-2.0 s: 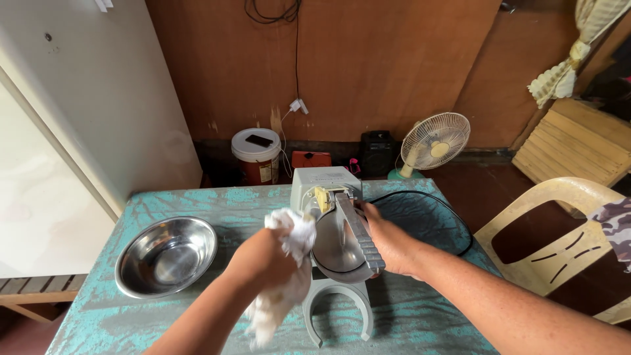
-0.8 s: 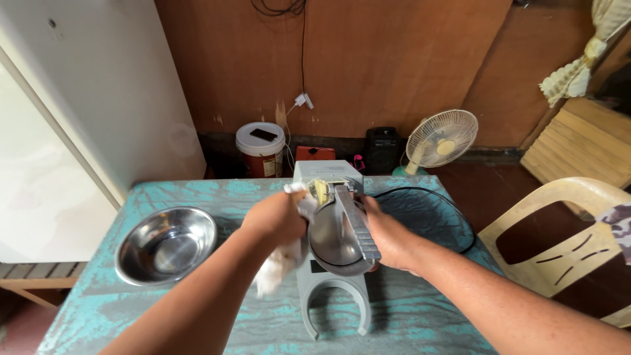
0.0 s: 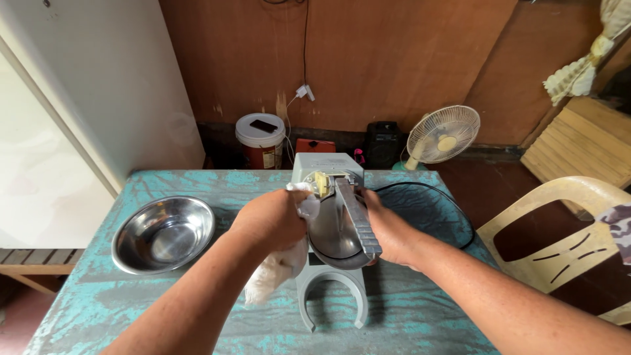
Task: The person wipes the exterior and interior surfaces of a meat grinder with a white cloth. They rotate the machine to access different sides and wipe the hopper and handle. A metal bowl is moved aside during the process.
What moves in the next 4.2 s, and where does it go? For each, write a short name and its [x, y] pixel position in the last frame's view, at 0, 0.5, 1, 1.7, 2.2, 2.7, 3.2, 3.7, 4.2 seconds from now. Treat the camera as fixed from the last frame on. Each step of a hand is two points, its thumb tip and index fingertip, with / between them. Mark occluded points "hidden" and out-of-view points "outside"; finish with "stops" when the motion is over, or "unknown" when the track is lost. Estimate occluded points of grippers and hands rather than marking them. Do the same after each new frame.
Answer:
white cloth: [281, 258] [278, 257] [280, 253] [284, 243] [287, 246] [288, 236] [292, 266] [314, 289] [288, 267]
left hand: [294, 221]/[307, 197] [293, 220]/[300, 199] [293, 218]/[301, 196] [295, 211]/[301, 189] [295, 213]/[302, 191] [301, 207]/[307, 186] [303, 230]/[298, 211] [316, 255]/[320, 249] [299, 222]/[292, 195]

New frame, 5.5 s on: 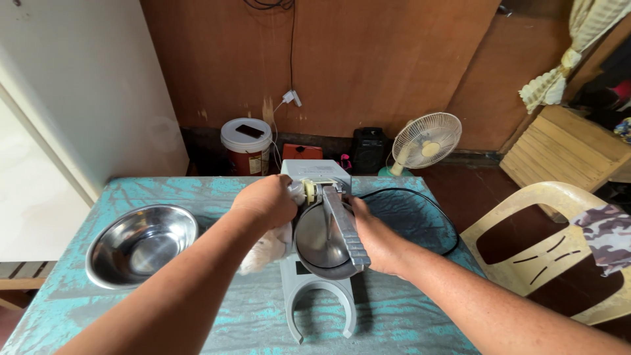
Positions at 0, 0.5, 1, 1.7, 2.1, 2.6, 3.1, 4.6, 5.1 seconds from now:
white cloth: [274, 240] [273, 238] [271, 239] [268, 242] [269, 245] [268, 246] [262, 258] [285, 292] [272, 267]
left hand: [287, 203]/[288, 184] [285, 204]/[290, 184] [285, 207]/[291, 184] [287, 207]/[290, 188] [286, 210]/[293, 187] [285, 211]/[289, 191] [283, 218]/[286, 195] [288, 246]/[277, 221] [285, 224]/[288, 201]
right hand: [335, 205]/[331, 203] [335, 200]/[329, 208] [330, 207]/[333, 206] [332, 209]/[334, 202] [331, 222]/[338, 197] [332, 207]/[332, 208] [334, 206]/[334, 206] [340, 207]/[339, 200] [341, 204]/[335, 204]

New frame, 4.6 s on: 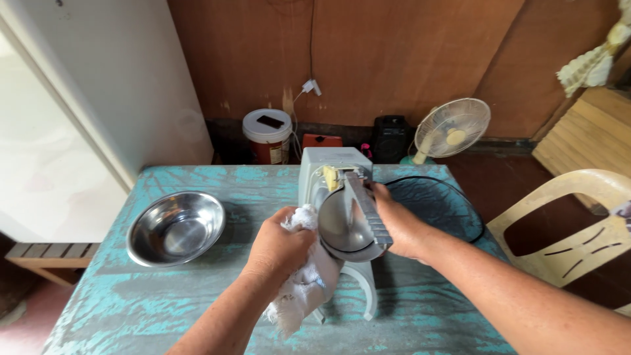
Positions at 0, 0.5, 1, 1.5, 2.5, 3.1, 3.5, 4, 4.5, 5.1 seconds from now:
white cloth: [306, 276] [293, 253] [288, 235] [288, 247] [313, 280] [374, 306] [395, 254] [408, 236] [412, 234] [408, 220]
left hand: [309, 232]/[297, 208] [305, 212]/[308, 189] [303, 199]/[312, 178] [305, 205]/[305, 192] [311, 244]/[307, 229] [324, 257]/[354, 268] [325, 229]/[304, 199] [311, 239]/[310, 258] [308, 246]/[302, 244] [308, 238]/[307, 229]
right hand: [359, 195]/[358, 189] [361, 193]/[355, 193] [353, 199]/[355, 192] [361, 195]/[357, 193] [363, 199]/[358, 195] [364, 285]/[355, 263] [399, 236]/[391, 209] [394, 208]/[371, 186] [394, 199]/[364, 183] [383, 190]/[358, 174]

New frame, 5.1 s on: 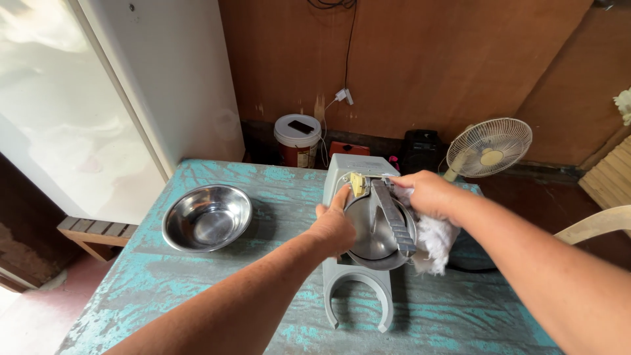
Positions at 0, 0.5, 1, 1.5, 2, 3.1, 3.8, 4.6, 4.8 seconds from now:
white cloth: [432, 234] [429, 233] [424, 234] [422, 247] [409, 270] [403, 273] [409, 255] [410, 264] [407, 267]
left hand: [328, 241]/[327, 232] [324, 248]/[321, 234] [325, 248]/[323, 239] [328, 241]/[326, 239] [334, 236]/[348, 244] [325, 240]/[335, 246] [339, 233]/[344, 180] [326, 242]/[321, 237] [323, 243]/[316, 236]
right hand: [408, 200]/[384, 183] [403, 199]/[378, 181] [404, 201]/[379, 184] [407, 218]/[384, 202] [409, 243]/[393, 213] [410, 252]/[398, 217] [412, 242]/[394, 208] [403, 230]/[390, 205] [399, 222]/[389, 208]

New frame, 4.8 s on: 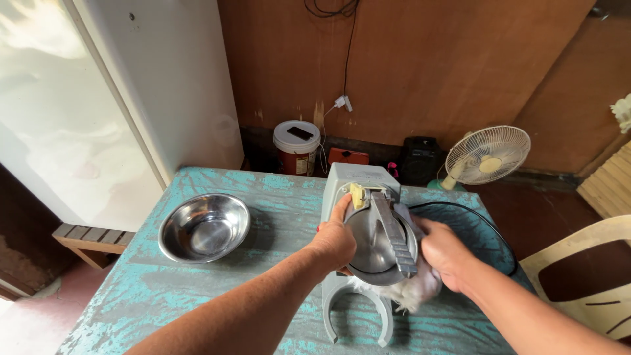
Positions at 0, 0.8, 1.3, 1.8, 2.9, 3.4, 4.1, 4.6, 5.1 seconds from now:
white cloth: [416, 278] [388, 300] [397, 292] [420, 281] [426, 265] [356, 297] [372, 302] [422, 286] [433, 274]
left hand: [330, 253]/[323, 245] [327, 246]/[322, 244] [330, 239]/[337, 232] [328, 243]/[323, 240] [326, 245]/[325, 244] [340, 238]/[337, 235] [351, 233]/[351, 196] [334, 247]/[328, 243] [327, 241]/[326, 239]
right hand: [407, 232]/[397, 217] [406, 272]/[395, 248] [413, 268]/[406, 235] [422, 248]/[407, 215] [424, 238]/[401, 208] [383, 267]/[369, 258] [399, 284]/[384, 268] [428, 258]/[412, 224] [428, 241]/[405, 212]

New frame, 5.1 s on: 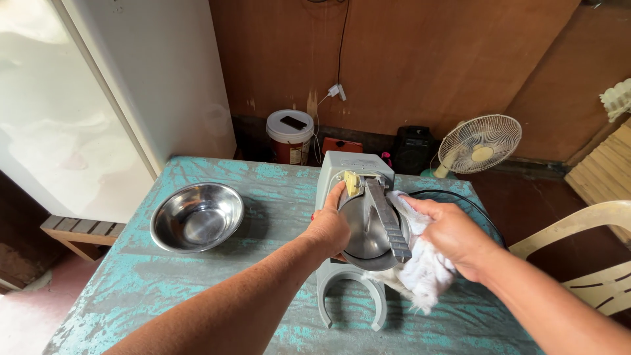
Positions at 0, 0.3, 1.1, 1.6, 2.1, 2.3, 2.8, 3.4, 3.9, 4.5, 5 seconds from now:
white cloth: [424, 261] [421, 246] [420, 248] [420, 249] [423, 253] [402, 274] [408, 265] [419, 259] [420, 259] [404, 272] [333, 285]
left hand: [320, 232]/[319, 229] [319, 234]/[316, 231] [322, 230]/[319, 228] [319, 234]/[318, 232] [321, 234]/[318, 233] [323, 230]/[320, 231] [323, 234]/[319, 230] [325, 233]/[322, 229] [322, 234]/[321, 230] [335, 249]/[330, 232] [330, 233]/[327, 227]
right hand: [420, 230]/[397, 201] [402, 210]/[382, 191] [400, 214]/[383, 192] [403, 219]/[385, 195] [412, 226]/[389, 197] [415, 255]/[403, 213] [425, 252]/[397, 216] [408, 221]/[391, 202] [412, 227]/[392, 201] [407, 243]/[394, 210] [361, 268]/[342, 260]

